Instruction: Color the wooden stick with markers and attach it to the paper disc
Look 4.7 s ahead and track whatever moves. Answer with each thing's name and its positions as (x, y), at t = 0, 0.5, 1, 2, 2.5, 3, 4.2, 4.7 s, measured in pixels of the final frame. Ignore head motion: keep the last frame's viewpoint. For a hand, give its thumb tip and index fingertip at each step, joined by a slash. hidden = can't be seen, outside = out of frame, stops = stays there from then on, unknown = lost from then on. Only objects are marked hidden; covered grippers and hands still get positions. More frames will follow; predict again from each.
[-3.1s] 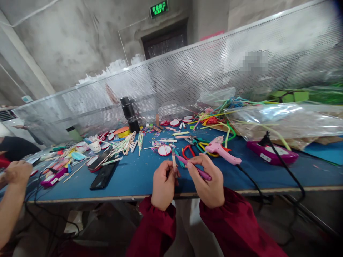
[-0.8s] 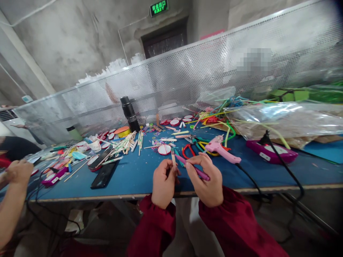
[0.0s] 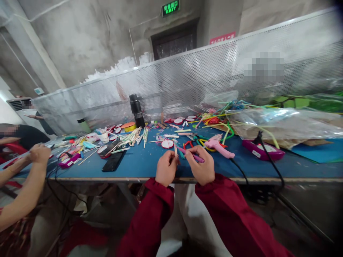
left hand: (178, 156)/(179, 160) (177, 156)/(178, 159) (178, 159)/(180, 157) (174, 163)/(177, 156) stops

